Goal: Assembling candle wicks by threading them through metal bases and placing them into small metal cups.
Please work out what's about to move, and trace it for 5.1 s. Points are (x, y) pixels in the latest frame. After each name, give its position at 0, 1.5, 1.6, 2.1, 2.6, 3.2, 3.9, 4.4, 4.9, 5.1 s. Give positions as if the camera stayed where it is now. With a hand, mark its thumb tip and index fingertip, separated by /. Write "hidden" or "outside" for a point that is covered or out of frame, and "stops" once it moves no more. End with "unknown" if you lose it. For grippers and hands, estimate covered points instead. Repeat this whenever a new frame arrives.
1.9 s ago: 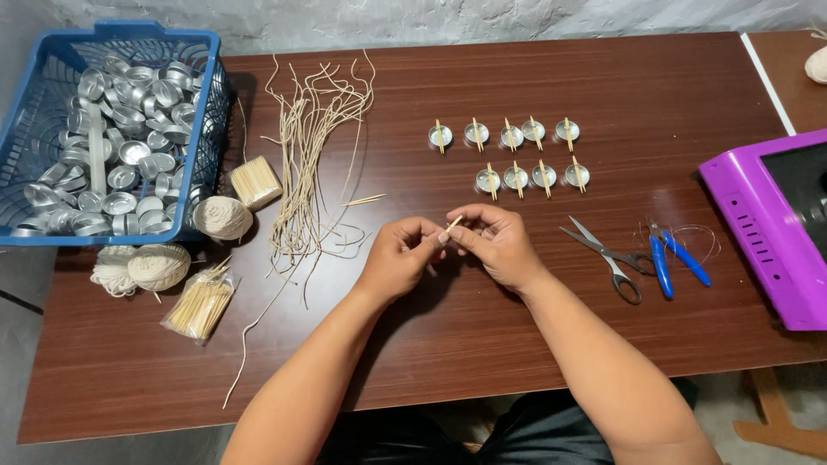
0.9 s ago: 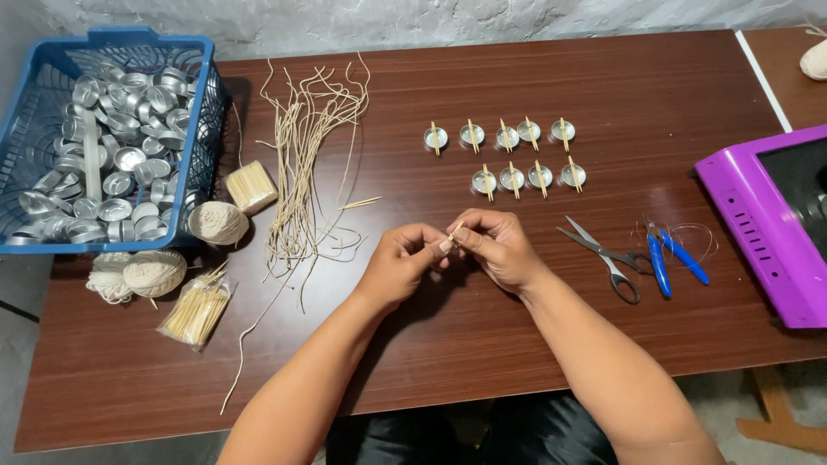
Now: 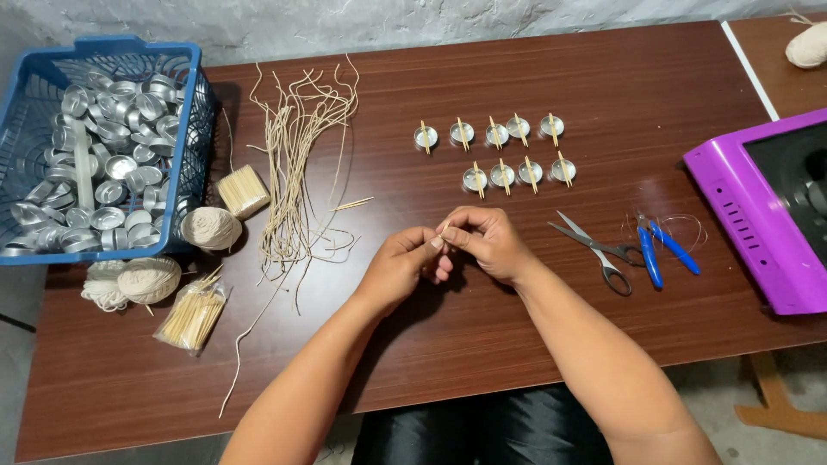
pair of toothpicks with wick: (441, 234) (441, 228) (443, 229) (444, 230) (442, 236) (440, 229) (355, 187) (329, 179) (390, 199) (423, 218)
thin copper wire: (677, 231) hidden (644, 185) (686, 217) (523, 315) (502, 338) (575, 292) (686, 251) (651, 258) (555, 250)
left hand: (441, 240)/(446, 252) (438, 236)/(441, 247) (440, 236)/(443, 248) (440, 238)/(443, 250) (439, 244)/(446, 257) (434, 236)/(443, 241) (358, 202)/(366, 209) (334, 194)/(342, 201) (391, 215)/(396, 222) (422, 231)/(428, 237)
right hand: (440, 231)/(440, 238) (636, 197)/(638, 202) (657, 195)/(655, 195) (701, 197)/(684, 189) (540, 272)/(531, 261) (495, 290)/(491, 295) (594, 280)/(577, 265) (725, 244)/(724, 234) (688, 255)/(706, 226) (694, 252)/(751, 218)

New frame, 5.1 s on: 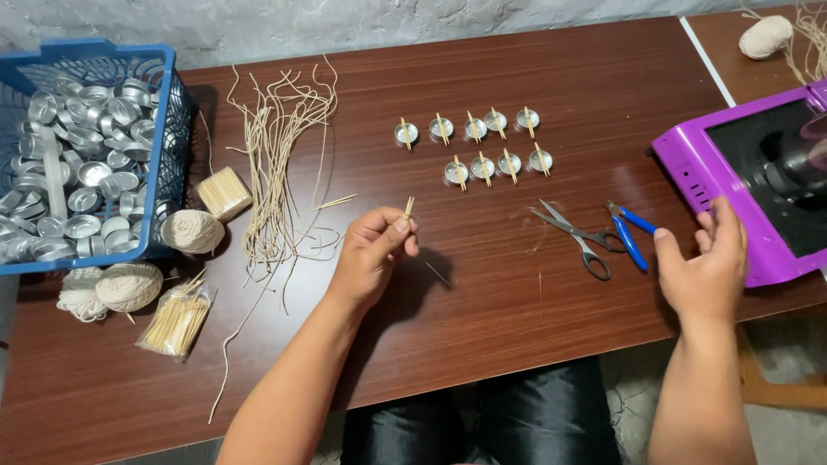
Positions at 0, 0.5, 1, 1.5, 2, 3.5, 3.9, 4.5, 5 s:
pair of toothpicks with wick: (408, 211) (446, 239) (461, 250) (475, 269) (478, 271) (482, 276) (482, 276) (477, 266) (468, 256)
thin copper wire: (536, 235) (505, 228) (519, 225) (523, 216) (517, 216) (519, 220) (518, 221) (522, 226) (540, 239)
left hand: (408, 223)/(414, 229) (447, 243)/(453, 248) (459, 257)/(462, 265) (472, 277)/(474, 287) (476, 280)/(480, 289) (482, 285)/(482, 295) (480, 285)/(479, 295) (477, 274)/(478, 285) (465, 264)/(467, 272)
right hand: (666, 233)/(715, 197) (452, 292)/(449, 274) (476, 295)/(466, 296) (474, 276)/(468, 268) (487, 270)/(482, 272) (479, 279)/(471, 278) (480, 278)/(472, 278) (475, 297)/(465, 299) (518, 274)/(507, 274)

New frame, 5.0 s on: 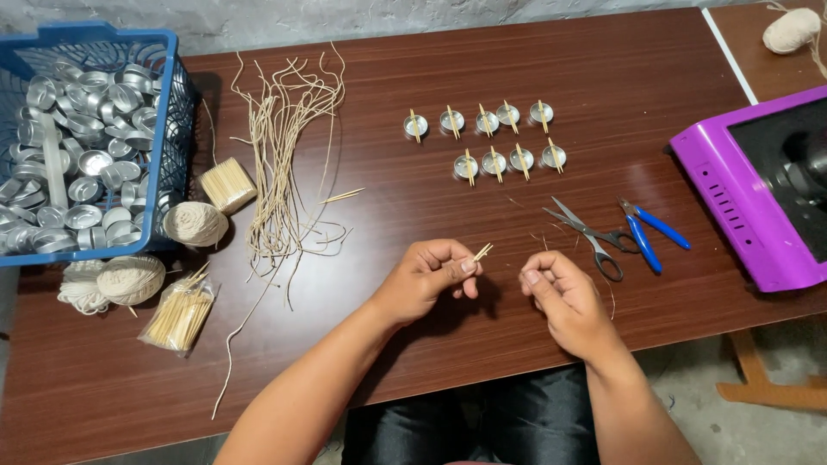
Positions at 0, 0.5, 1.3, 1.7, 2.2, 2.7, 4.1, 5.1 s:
pair of toothpicks with wick: (481, 254) (466, 241) (488, 277) (489, 276) (494, 284) (502, 290) (506, 305) (503, 303)
thin copper wire: (556, 239) (560, 240) (572, 234) (562, 232) (568, 255) (599, 277) stops
left hand: (478, 263)/(480, 271) (463, 249)/(468, 256) (485, 285)/(485, 295) (481, 284)/(483, 294) (488, 293)/(487, 301) (498, 293)/(498, 300) (495, 313)/(493, 321) (493, 306)/(490, 316)
right hand: (531, 273)/(519, 273) (529, 277)/(519, 274) (495, 300)/(493, 301) (494, 326)/(488, 290) (499, 308)/(492, 305) (535, 287)/(525, 284) (503, 303)/(494, 297) (488, 312)/(496, 299)

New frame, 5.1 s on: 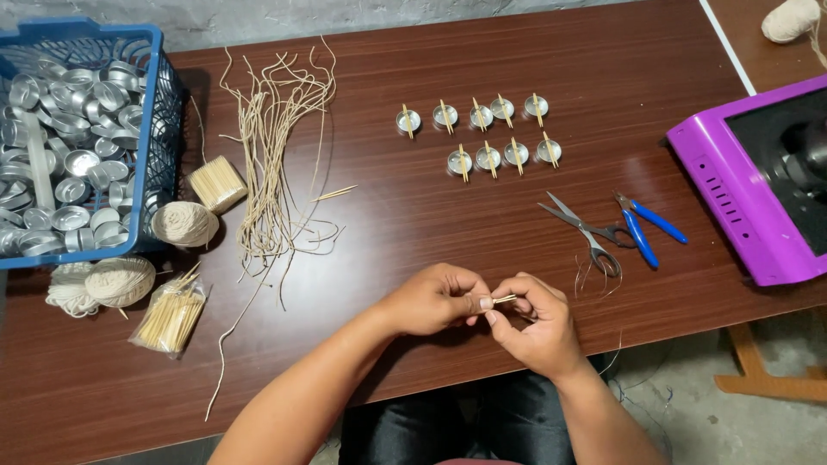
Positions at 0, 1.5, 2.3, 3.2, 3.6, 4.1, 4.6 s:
pair of toothpicks with wick: (500, 300) (502, 295) (494, 324) (493, 320) stops
left hand: (490, 303)/(487, 313) (491, 301)/(490, 310) (484, 327)/(482, 335) (483, 322)/(481, 331) stops
right hand: (485, 310)/(492, 296) (499, 301)/(498, 298) (493, 320)/(490, 323) (503, 318)/(492, 311) (504, 307)/(487, 312) (495, 317)/(491, 309) (491, 319)/(490, 302)

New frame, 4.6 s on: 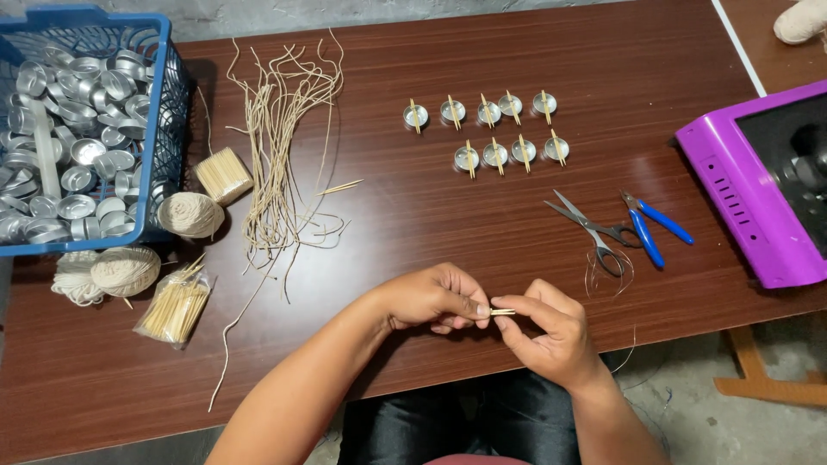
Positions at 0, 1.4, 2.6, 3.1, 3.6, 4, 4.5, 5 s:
left hand: (486, 314)/(482, 327) (489, 319)/(488, 330) (501, 307)/(492, 314) (500, 308)/(493, 314) (499, 306)/(493, 313) (500, 309)/(492, 310) (500, 312)/(490, 312) (503, 315)/(491, 319)
right hand: (497, 316)/(496, 299) (499, 321)/(497, 318) (507, 299)/(503, 299) (507, 297)/(502, 295) (505, 296)/(501, 294) (511, 300)/(503, 297) (527, 304)/(511, 298) (511, 296)/(509, 301)

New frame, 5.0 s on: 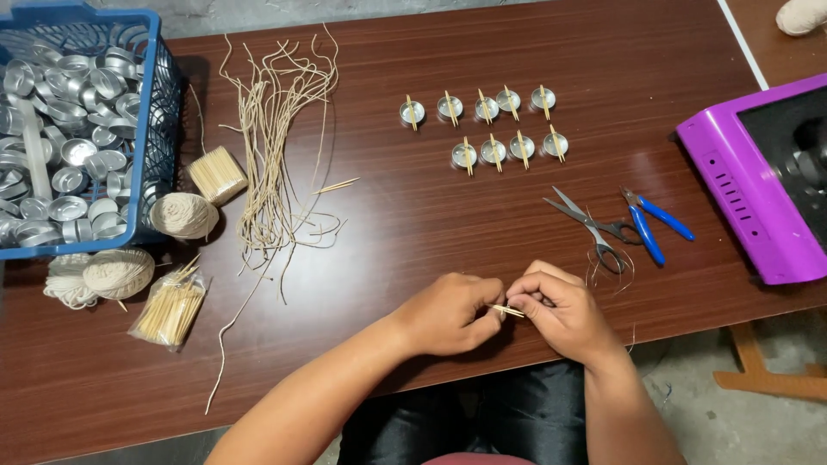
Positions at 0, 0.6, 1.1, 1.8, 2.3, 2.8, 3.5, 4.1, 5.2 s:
pair of toothpicks with wick: (507, 310) (504, 293) (505, 287) (505, 284) (504, 285) (509, 295) (513, 303) stops
thin copper wire: (610, 269) (612, 284) stops
left hand: (501, 313)/(489, 317) (499, 298)/(486, 303) (495, 284)/(490, 299) (496, 290)/(496, 299) (496, 292)/(492, 303) (507, 303)/(489, 302) (512, 308)/(489, 308) (508, 308)/(487, 310) (507, 308)/(484, 315)
right hand: (510, 293)/(507, 298) (508, 300)/(502, 293) (509, 287)/(503, 286) (504, 285)/(498, 286) (505, 287)/(500, 284) (513, 292)/(510, 292) (508, 300)/(511, 299) (509, 301)/(511, 302) (530, 296)/(514, 296)

